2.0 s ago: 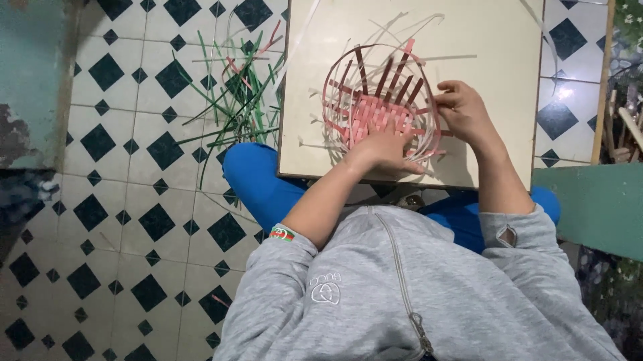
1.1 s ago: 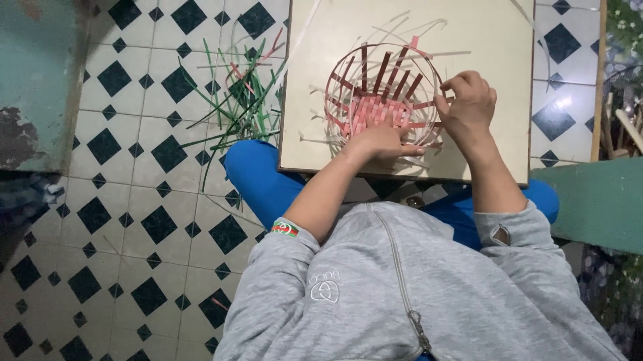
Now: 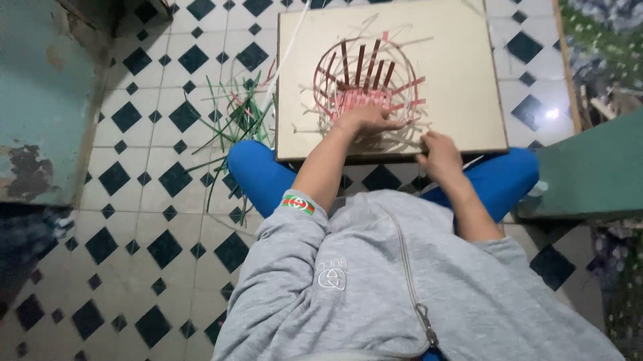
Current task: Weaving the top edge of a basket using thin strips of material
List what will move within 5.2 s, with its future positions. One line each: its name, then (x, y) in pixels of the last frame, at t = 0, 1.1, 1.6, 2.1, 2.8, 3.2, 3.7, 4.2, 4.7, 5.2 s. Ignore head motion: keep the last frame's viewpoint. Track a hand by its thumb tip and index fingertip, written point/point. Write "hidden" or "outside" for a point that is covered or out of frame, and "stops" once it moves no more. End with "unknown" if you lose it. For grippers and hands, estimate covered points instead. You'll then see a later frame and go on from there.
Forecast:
pink woven strip basket: (366, 92) (359, 84) (363, 83) (364, 94) (363, 102) (368, 102) (371, 104) (369, 105) (368, 91) (368, 92)
left hand: (406, 130)/(391, 124) (395, 109)/(404, 71) (318, 77)/(314, 62) (316, 112)/(304, 100) (373, 126)/(372, 111) (368, 142)/(365, 129) (368, 140)/(366, 130) (366, 141)/(364, 130) (354, 117)/(363, 122) (360, 121)/(361, 121)
right hand: (419, 156)/(421, 140) (407, 130)/(418, 109) (401, 111)/(410, 96) (422, 94)/(431, 79) (422, 80)/(415, 82) (411, 94)/(401, 102) (379, 111)/(370, 124) (371, 120)/(362, 138) (391, 101)/(377, 131) (417, 41)/(420, 31)

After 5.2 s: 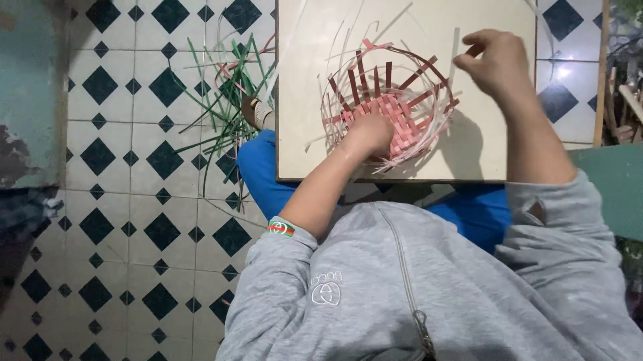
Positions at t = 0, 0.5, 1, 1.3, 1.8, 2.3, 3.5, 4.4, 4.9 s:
left hand: (376, 145)/(377, 143) (375, 142)/(382, 138) (409, 123)/(399, 117) (444, 124)/(434, 104) (427, 126)/(424, 126) (435, 140)/(426, 136) (427, 125)/(421, 122) (439, 136)/(426, 126) (434, 137)/(421, 134)
right hand: (456, 57)/(461, 42) (446, 66)/(440, 66) (443, 72)/(433, 70) (437, 79)/(430, 75) (443, 85)/(436, 75) (435, 101)/(426, 96) (450, 99)/(451, 83) (440, 91)/(440, 79) (446, 94)/(452, 76)

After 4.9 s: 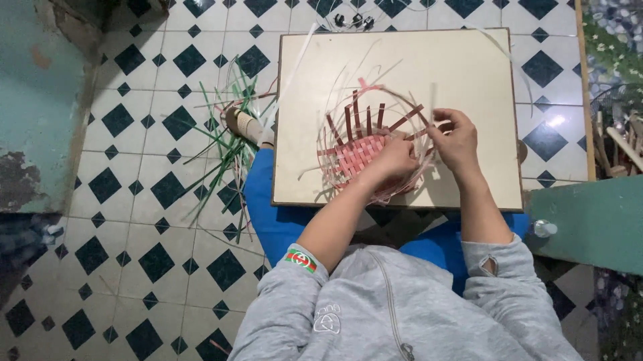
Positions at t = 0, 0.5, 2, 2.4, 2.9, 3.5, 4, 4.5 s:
pink woven strip basket: (373, 147) (373, 148) (381, 164) (384, 170) (385, 168) (381, 165) stops
left hand: (425, 169)/(412, 166) (424, 171)/(417, 165) (399, 204)/(393, 195) (399, 205)/(393, 197) (395, 207)/(394, 198) (408, 203)/(406, 175) (408, 214)/(409, 177) (406, 203)/(405, 182)
right hand: (432, 128)/(436, 112) (429, 131)/(431, 128) (430, 155)/(434, 159) (439, 182)/(441, 176) (444, 182)/(444, 180) (441, 167)/(438, 162) (434, 167)/(436, 164) (430, 134)/(429, 142)

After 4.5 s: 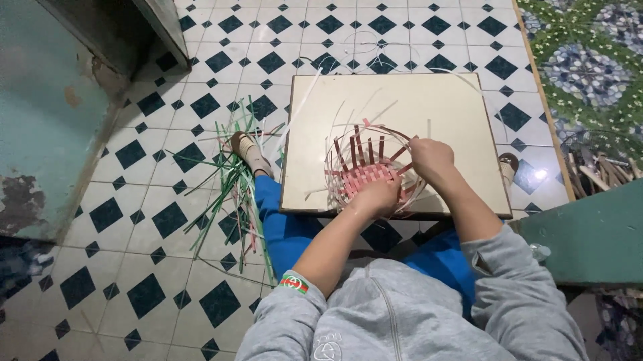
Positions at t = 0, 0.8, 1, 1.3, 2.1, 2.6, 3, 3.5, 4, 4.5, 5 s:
left hand: (398, 204)/(397, 188) (396, 206)/(394, 181) (397, 207)/(395, 194) (396, 209)/(394, 183) (398, 205)/(392, 181) (399, 205)/(393, 189) (396, 206)/(392, 191) (384, 200)/(393, 190) (399, 200)/(399, 175) (384, 194)/(396, 177) (396, 203)/(394, 195)
right hand: (415, 145)/(415, 154) (420, 147)/(413, 152) (413, 153)/(412, 156) (412, 145)/(405, 149) (415, 148)/(414, 156) (413, 139)/(411, 145) (417, 139)/(410, 138) (426, 142)/(400, 137) (433, 144)/(418, 146) (419, 136)/(419, 143) (418, 146)/(416, 134)

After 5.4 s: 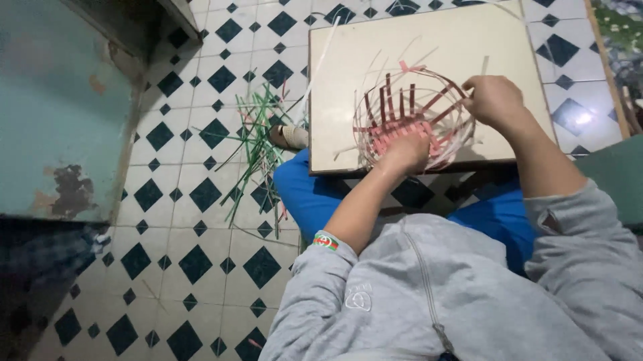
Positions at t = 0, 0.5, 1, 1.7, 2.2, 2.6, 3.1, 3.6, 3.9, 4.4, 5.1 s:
pink woven strip basket: (410, 123) (410, 125) (411, 126) (412, 131) (410, 124) (411, 130) (410, 130) (408, 133) (414, 124) (411, 112) (416, 109)
left hand: (426, 156)/(424, 151) (426, 159)/(425, 156) (423, 162)/(422, 157) (416, 153)/(424, 148) (415, 78)/(414, 71) (379, 85)/(390, 86) (403, 90)/(403, 88) (376, 134)/(350, 106) (368, 122)/(362, 88) (362, 105)/(346, 85) (369, 109)/(359, 87)
right hand: (465, 102)/(466, 89) (463, 96)/(462, 88) (451, 89)/(444, 82) (461, 84)/(454, 81) (452, 80)/(441, 82) (459, 89)/(447, 90) (437, 94)/(433, 91) (428, 109)/(429, 116) (407, 120)/(406, 120) (489, 91)/(482, 84) (470, 90)/(470, 87)

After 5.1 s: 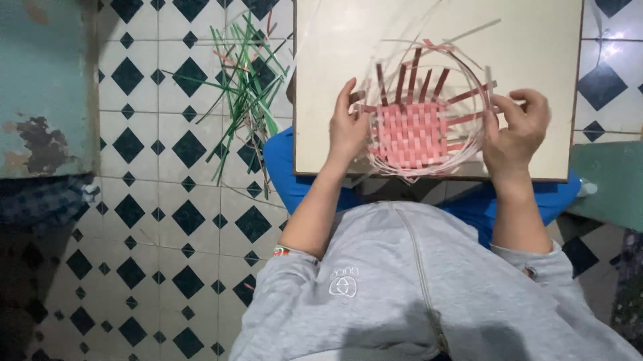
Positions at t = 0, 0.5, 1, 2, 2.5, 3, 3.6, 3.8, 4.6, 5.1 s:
pink woven strip basket: (420, 120) (416, 126) (418, 119) (416, 119) (413, 124) (412, 124) (415, 126) (415, 127) (392, 109) (384, 111)
left hand: (364, 113)/(354, 80) (359, 125)/(356, 97) (468, 138)/(467, 130) (447, 137)/(480, 108) (446, 132)/(448, 128) (450, 141)/(457, 128) (332, 139)/(311, 110) (374, 159)/(343, 125) (413, 119)/(413, 124) (396, 140)/(397, 112)
right hand: (490, 100)/(492, 98) (471, 104)/(469, 103) (467, 99)/(482, 73) (486, 95)/(481, 96) (472, 107)/(473, 104) (456, 107)/(456, 103) (520, 108)/(516, 98) (494, 136)/(494, 114) (524, 115)/(518, 114) (470, 108)/(461, 104)

